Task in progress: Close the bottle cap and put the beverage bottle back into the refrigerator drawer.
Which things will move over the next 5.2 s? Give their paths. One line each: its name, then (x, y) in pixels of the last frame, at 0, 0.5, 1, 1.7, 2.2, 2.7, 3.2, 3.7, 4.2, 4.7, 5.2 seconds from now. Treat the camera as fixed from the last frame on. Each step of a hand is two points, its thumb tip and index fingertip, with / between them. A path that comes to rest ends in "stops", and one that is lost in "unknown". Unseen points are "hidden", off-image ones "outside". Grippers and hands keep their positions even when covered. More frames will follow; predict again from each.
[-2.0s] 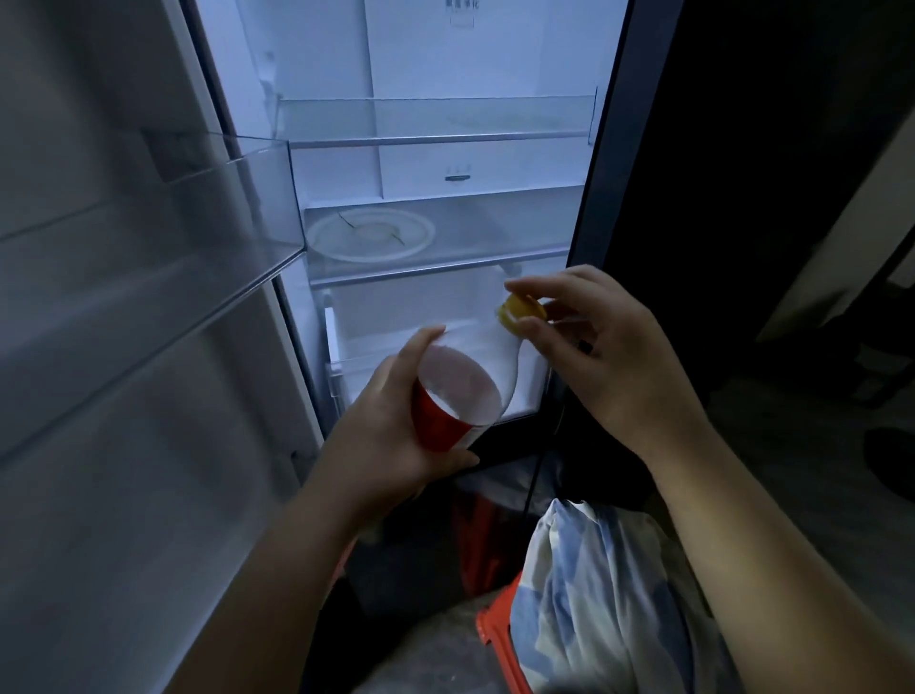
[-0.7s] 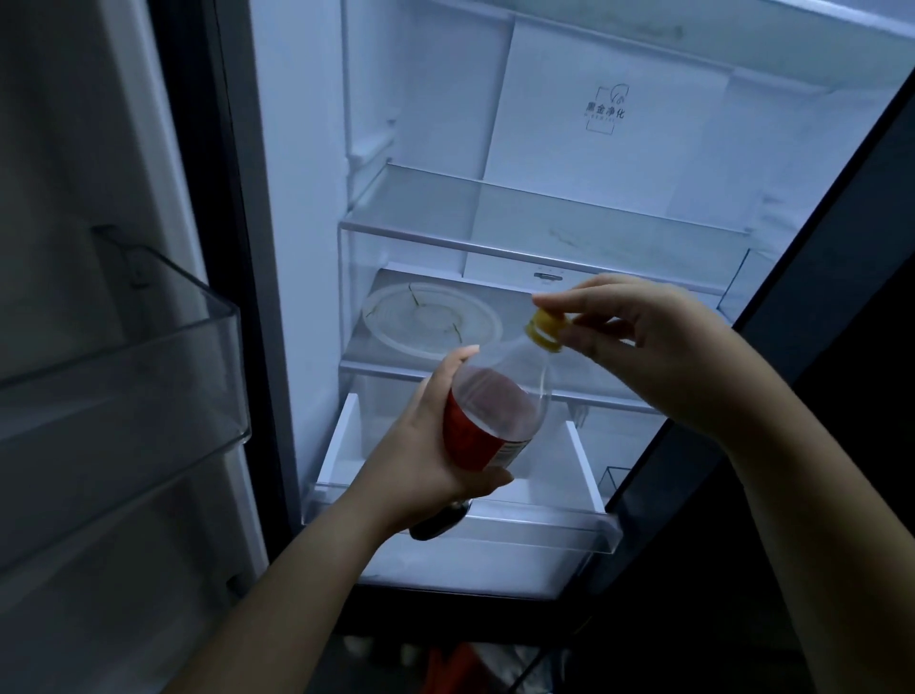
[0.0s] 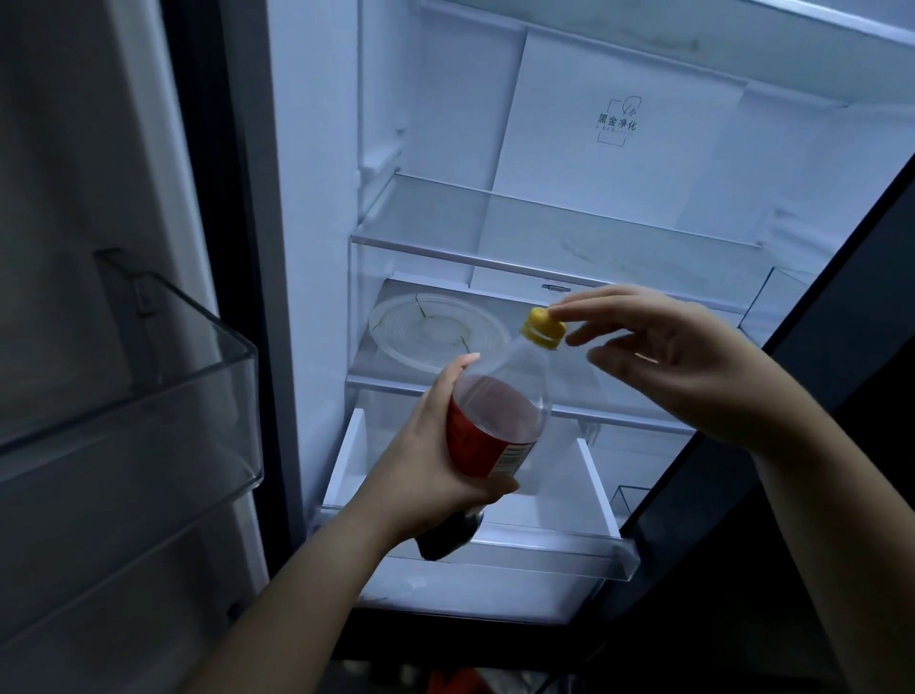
cola bottle with red label: (490, 432) (503, 439) (523, 459) (524, 463) (517, 466) (513, 467) (511, 460) (500, 456) (516, 460) (477, 426) (478, 452)
yellow bottle cap: (543, 326) (557, 341) (586, 365) (580, 367) (574, 379) (564, 381) (562, 373) (552, 423) (543, 467) (535, 506) (535, 506)
left hand: (518, 490)/(482, 350) (527, 500)/(495, 357) (543, 520)/(530, 375) (541, 524)/(525, 381) (536, 528)/(519, 379) (533, 526)/(514, 380) (527, 524)/(508, 377) (521, 515)/(498, 369) (529, 523)/(521, 378) (493, 487)/(485, 363) (472, 493)/(497, 396)
right hand: (586, 355)/(547, 321) (562, 341)/(569, 333) (610, 378)/(576, 335) (588, 386)/(594, 366) (623, 398)/(592, 335) (612, 397)/(584, 348) (567, 386)/(582, 362) (545, 333)/(599, 355) (586, 337)/(615, 363) (574, 473)/(574, 466) (564, 515)/(570, 532)

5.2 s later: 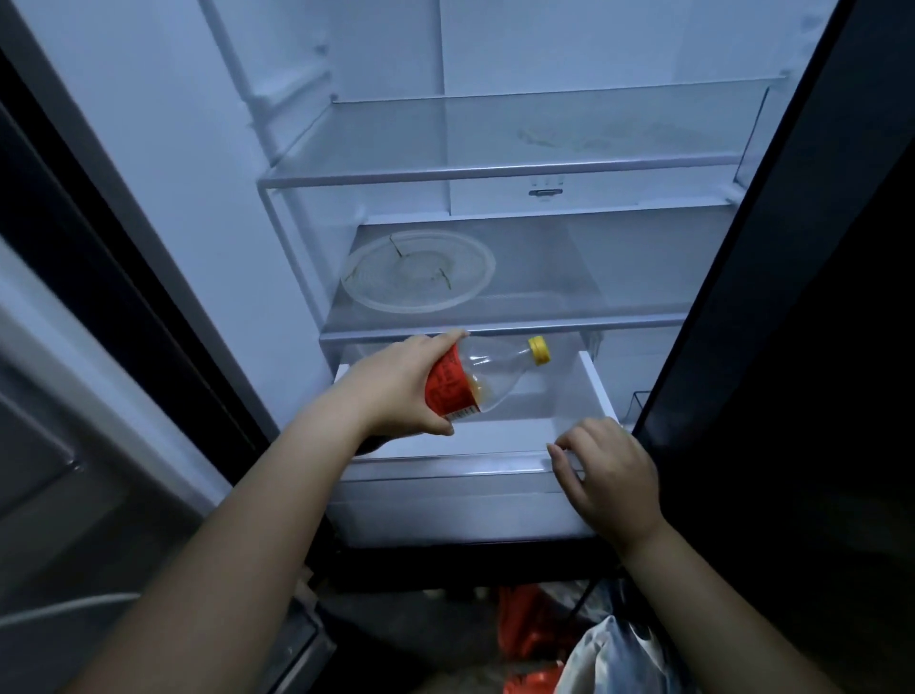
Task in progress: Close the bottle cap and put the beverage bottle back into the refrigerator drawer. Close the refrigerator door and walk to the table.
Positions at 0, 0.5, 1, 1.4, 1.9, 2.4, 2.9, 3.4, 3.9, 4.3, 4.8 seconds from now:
cola bottle with red label: (452, 386) (476, 407) (477, 424) (480, 434) (465, 379) stops
left hand: (453, 429)/(466, 324) (475, 442)/(495, 363) (481, 451)/(501, 385) (484, 461)/(500, 392) (486, 383)/(486, 359) (429, 514)/(411, 452) (445, 502)/(401, 448) (444, 433)/(410, 381) (441, 391)/(413, 347) (442, 393)/(414, 350) (423, 442)/(388, 389)
right hand: (557, 435)/(567, 451) (559, 432)/(569, 451) (560, 433)/(570, 453) (561, 434)/(568, 454) (566, 433)/(573, 451) (532, 499)/(545, 459) (517, 499)/(550, 447) (510, 435)/(547, 385) (496, 395)/(532, 352) (498, 414)/(520, 357) (496, 424)/(514, 368)

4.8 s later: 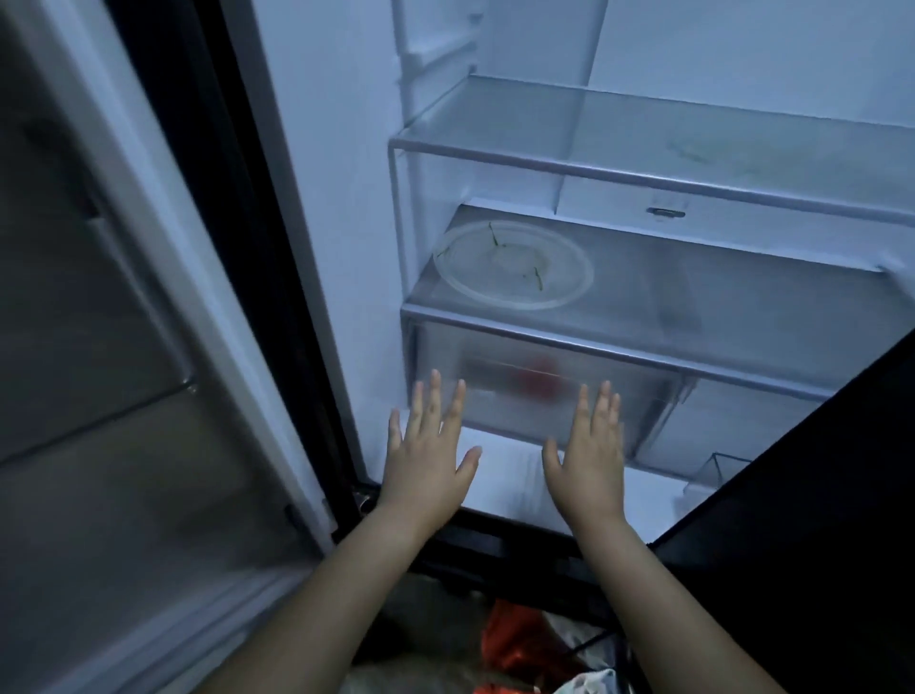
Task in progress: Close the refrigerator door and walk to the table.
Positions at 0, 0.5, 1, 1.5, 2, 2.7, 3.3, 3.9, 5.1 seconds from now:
dark refrigerator door: (122, 386) outside outside outside outside hidden outside (554, 489) (544, 347)
left hand: (475, 440)/(455, 377) (238, 692)/(245, 601) outside outside outside outside outside outside/(553, 643) (519, 547)/(571, 476)
right hand: (550, 441)/(586, 390) (319, 611)/(313, 553) outside outside outside outside outside outside (618, 529)/(727, 501)

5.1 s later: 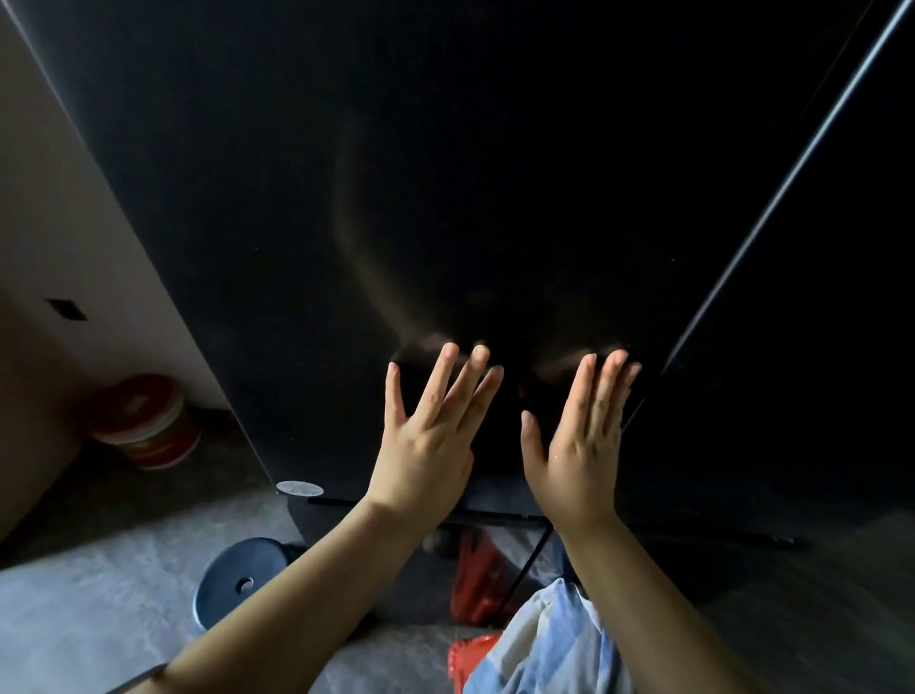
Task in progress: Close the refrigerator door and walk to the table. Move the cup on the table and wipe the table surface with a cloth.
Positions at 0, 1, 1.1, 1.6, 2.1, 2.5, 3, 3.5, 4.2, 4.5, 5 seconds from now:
dark refrigerator door: (443, 243) (167, 549) (167, 549) hidden hidden hidden hidden hidden hidden hidden hidden
left hand: (453, 436)/(485, 364) outside unknown
right hand: (528, 404)/(597, 355) outside outside unknown

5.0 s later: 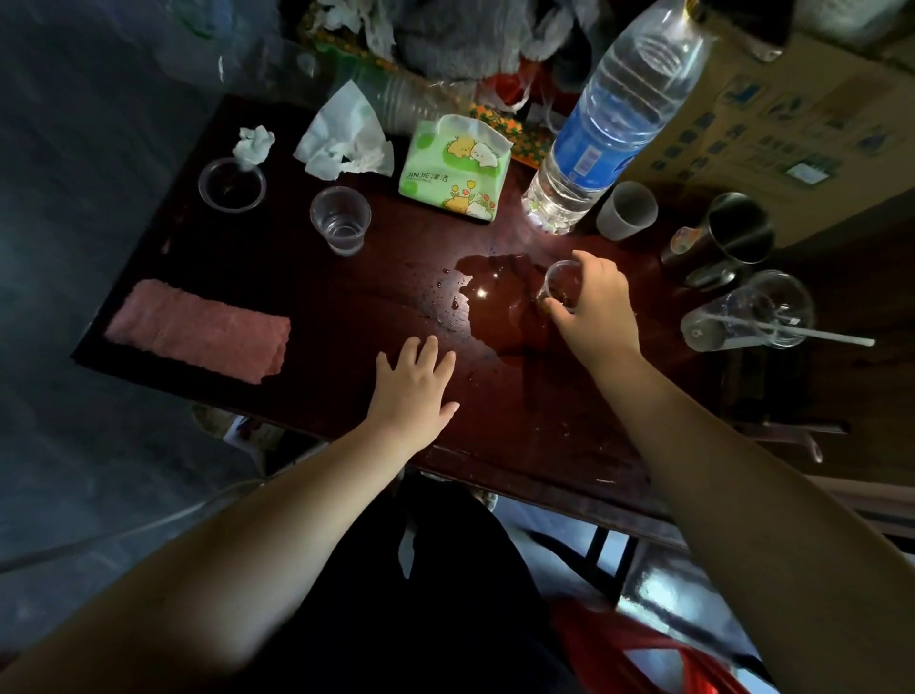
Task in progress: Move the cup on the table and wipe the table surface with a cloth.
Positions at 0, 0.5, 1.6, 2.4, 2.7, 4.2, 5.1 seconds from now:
small clear plastic cup with cola: (562, 286) (668, 342) (716, 390) stops
pink cloth: (199, 331) (199, 331) (199, 331) (199, 331) (198, 334) (431, 285) (481, 286)
left hand: (459, 396)/(450, 342) (473, 429)/(482, 385) (479, 433)/(488, 393) (219, 375)/(204, 344) (230, 380)/(219, 349) (452, 318)/(442, 260) (484, 323)/(503, 275)
right hand: (547, 297)/(576, 252) (656, 351)/(700, 306) (655, 393)/(686, 364) (286, 368)/(270, 320) (263, 340)/(253, 310) (523, 425)/(525, 400) (524, 425)/(527, 399)

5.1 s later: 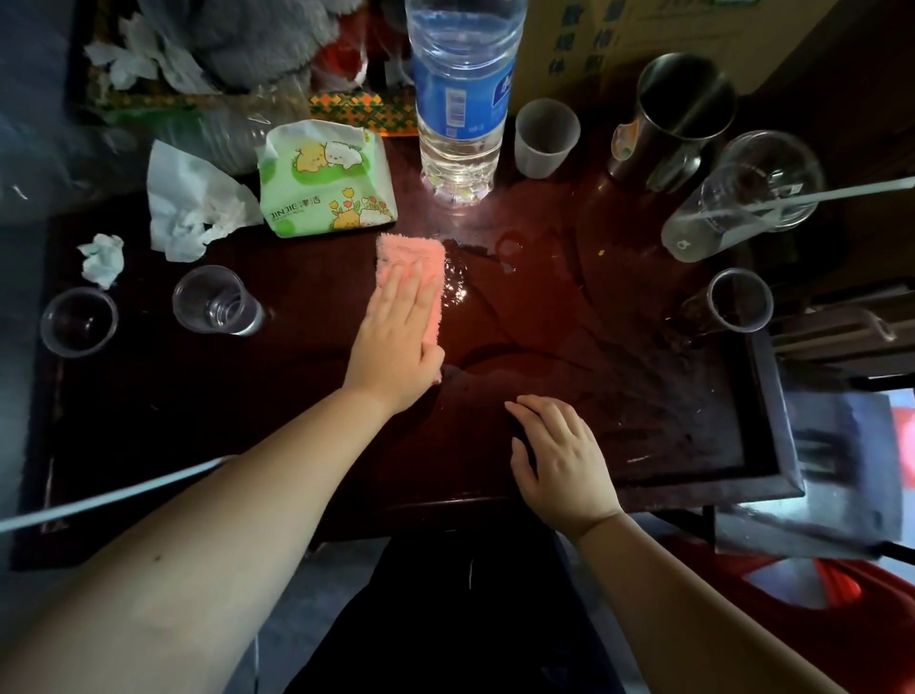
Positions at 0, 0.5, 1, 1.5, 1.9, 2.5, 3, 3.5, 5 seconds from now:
pink cloth: (410, 301) (420, 282) (454, 264) (462, 267) (450, 274) (448, 275) (484, 256) (522, 245) (546, 301)
left hand: (429, 341)/(430, 277) (440, 287)/(417, 241) (462, 266)/(477, 226) (461, 280)/(477, 236) (378, 373)/(350, 337) (373, 371)/(347, 332) stops
right hand: (518, 439)/(513, 404) (514, 440)/(512, 404) (512, 440)/(511, 404) (512, 439)/(512, 406) (514, 436)/(511, 406) (420, 288)/(423, 256) (475, 251)/(486, 230) (537, 253)/(525, 227) (548, 299)/(563, 256)

